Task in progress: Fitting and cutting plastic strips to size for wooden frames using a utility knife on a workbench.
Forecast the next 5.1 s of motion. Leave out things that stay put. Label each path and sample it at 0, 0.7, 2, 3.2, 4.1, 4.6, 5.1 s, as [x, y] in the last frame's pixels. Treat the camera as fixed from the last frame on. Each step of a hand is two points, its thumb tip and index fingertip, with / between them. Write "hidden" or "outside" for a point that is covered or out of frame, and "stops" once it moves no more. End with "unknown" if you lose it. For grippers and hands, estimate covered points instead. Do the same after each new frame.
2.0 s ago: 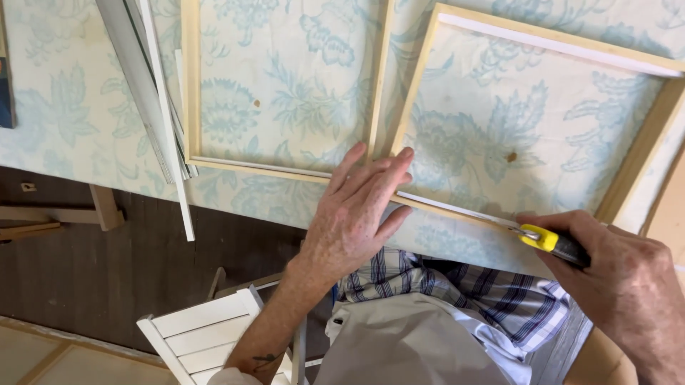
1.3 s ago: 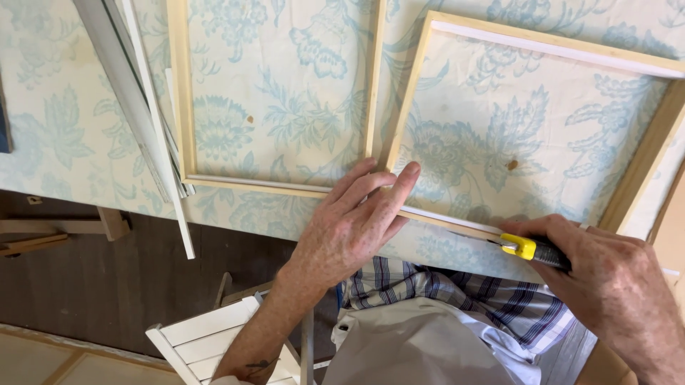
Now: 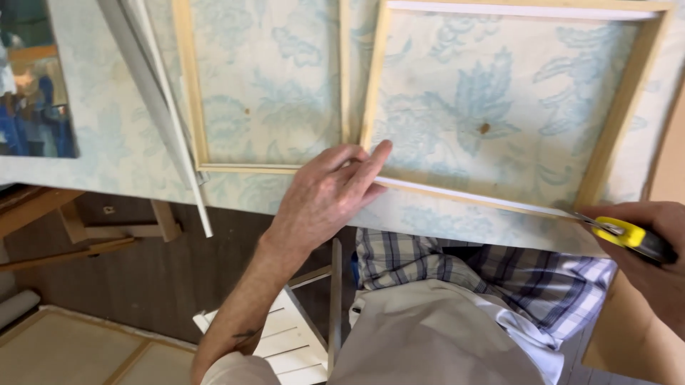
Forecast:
yellow and black utility knife: [629, 235] [628, 230] outside [565, 318] [567, 315] [562, 315] [561, 313]
white plastic strip: [498, 202] [535, 203] [501, 194] stops
left hand: [380, 187]/[384, 144] [530, 208]/[539, 188] [573, 212]/[584, 204] [553, 208]/[582, 201] [559, 196]/[579, 205] stops
right hand: [595, 235]/[592, 213] [588, 242]/[601, 203] outside [532, 310]/[552, 314] [533, 309]/[554, 307] [528, 311]/[548, 306] [529, 310]/[544, 306]

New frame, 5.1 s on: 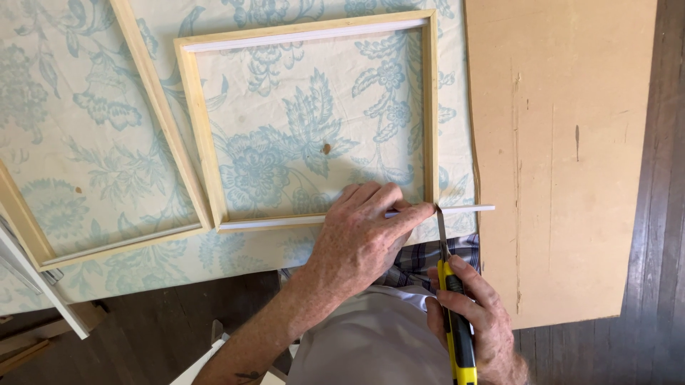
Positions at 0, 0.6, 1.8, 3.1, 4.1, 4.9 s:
yellow and black utility knife: [454, 301] [452, 300] [480, 214] [515, 218] [509, 231] [522, 239]
white plastic strip: [358, 217] [357, 217] [359, 213] [447, 193] [446, 195] [440, 198]
left hand: [406, 207]/[424, 213] [406, 208]/[423, 214] [413, 212]/[431, 200] [499, 184]/[514, 183] [498, 190]/[511, 185] [499, 190]/[508, 189]
right hand: [429, 305]/[438, 299] [429, 304]/[439, 297] [444, 310]/[467, 298] [514, 287]/[561, 251] [519, 283]/[538, 242] [512, 289]/[534, 243]

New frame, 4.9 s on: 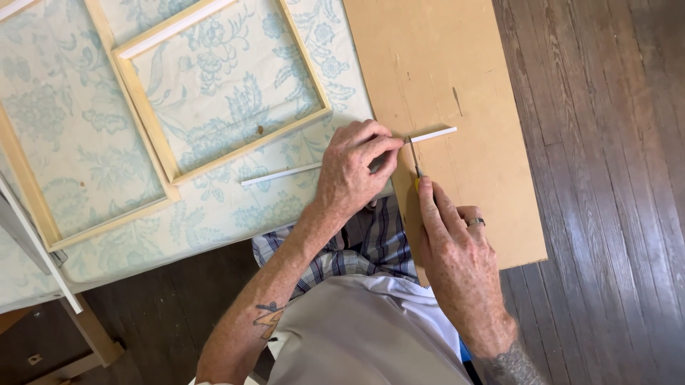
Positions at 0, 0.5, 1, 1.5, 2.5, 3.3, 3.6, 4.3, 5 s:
yellow and black utility knife: [420, 185] [419, 183] [428, 200] [426, 202] [425, 201] [428, 203] [429, 204] [420, 195] [447, 233]
white plastic strip: [348, 158] [348, 157] [345, 160] [345, 160] [347, 156] [344, 157] [345, 156] [332, 162] [327, 165]
left hand: [395, 147]/[399, 143] [395, 151]/[398, 143] [396, 150]/[398, 145] [397, 159]/[415, 149] [398, 161]/[413, 152] [397, 163]/[412, 154] [395, 163]/[413, 154] [403, 151]/[428, 133] [400, 145]/[430, 130]
right hand: [423, 233]/[425, 184] [422, 230]/[420, 183] [421, 231]/[425, 184] [421, 226]/[426, 186] [431, 226]/[425, 184] [432, 222]/[424, 183] [433, 226]/[424, 182] [435, 231]/[425, 182] [451, 267]/[452, 207]

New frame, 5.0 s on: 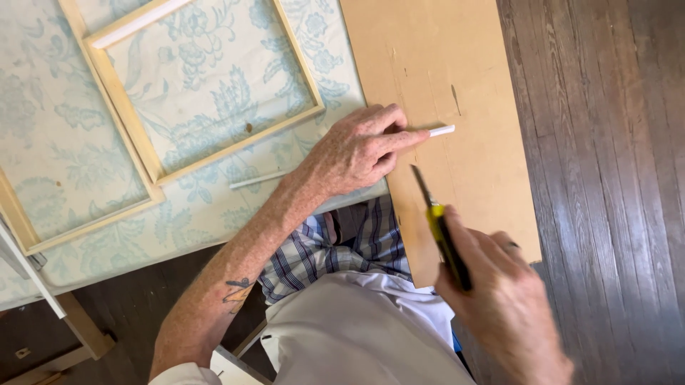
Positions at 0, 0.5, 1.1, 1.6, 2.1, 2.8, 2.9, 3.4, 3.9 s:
yellow and black utility knife: [442, 230] [459, 175] [453, 64] stops
white plastic strip: [321, 164] [317, 175] [201, 187] [289, 145] [299, 147] [255, 149] [246, 147] [234, 148] [237, 156]
left hand: [397, 143]/[428, 128] [373, 164]/[387, 125] [317, 170]/[295, 152] [281, 137]/[267, 122] [264, 139]/[255, 131] [269, 148]/[259, 130] [248, 142]/[251, 133] [245, 143]/[248, 134] [258, 145]/[250, 141]
right hand: [448, 270]/[450, 210] [445, 201]/[462, 147] [336, 194]/[326, 150] [390, 105]/[386, 93] [402, 101]/[397, 90] [333, 111]/[319, 97] [330, 114]/[317, 100] [344, 118]/[303, 105] [337, 132]/[316, 120]

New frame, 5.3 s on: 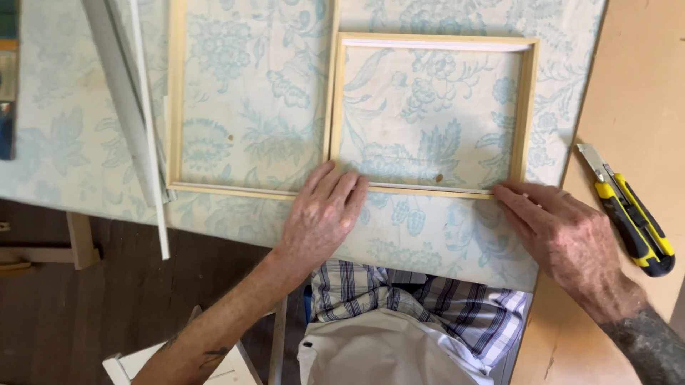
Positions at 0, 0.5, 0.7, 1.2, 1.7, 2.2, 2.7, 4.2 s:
long white plastic strip: [147, 96] [147, 96] [147, 96] [147, 96] [145, 83] [155, 148] [181, 207] [174, 147]
left hand: [351, 188]/[362, 176] [352, 186]/[360, 174] [349, 184]/[362, 174] [351, 182]/[362, 175] [163, 102]/[150, 113] [161, 155]/[157, 149] [198, 182]/[195, 179] [181, 146]/[179, 151]
right hand: [501, 210]/[497, 188] [503, 212]/[499, 189] [502, 210]/[496, 181] [501, 211]/[496, 186] [495, 228]/[491, 215] [481, 238]/[476, 222] [464, 239]/[458, 225] [478, 240]/[471, 227]

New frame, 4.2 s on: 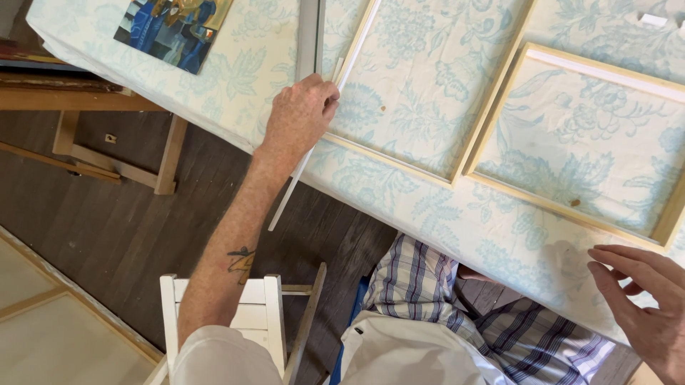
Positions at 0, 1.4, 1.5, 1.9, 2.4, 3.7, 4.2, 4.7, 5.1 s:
small wooden frame: [591, 145] [591, 145] [591, 145] [591, 145] [591, 145] [573, 136] [660, 178] [595, 187] [607, 186]
white plastic strip: [562, 207] [562, 207] [562, 207] [562, 207] [562, 207] [525, 193] [542, 195] [653, 219] [662, 223]
long white plastic strip: [330, 98] [546, 31] [543, 28] [530, 35] [531, 31] hidden hidden outside outside
left hand: [333, 101]/[330, 104] [546, 29]/outside [540, 29]/outside [524, 41]/[545, 11] [522, 41]/[532, 8] outside/[663, 203] [662, 279]/outside [502, 244]/[537, 252] [512, 239]/[528, 241]
right hand: [595, 269]/[592, 254] [664, 315]/[673, 297] [668, 318]/[678, 300] [672, 310]/[679, 290] [668, 308]/[676, 288] unknown

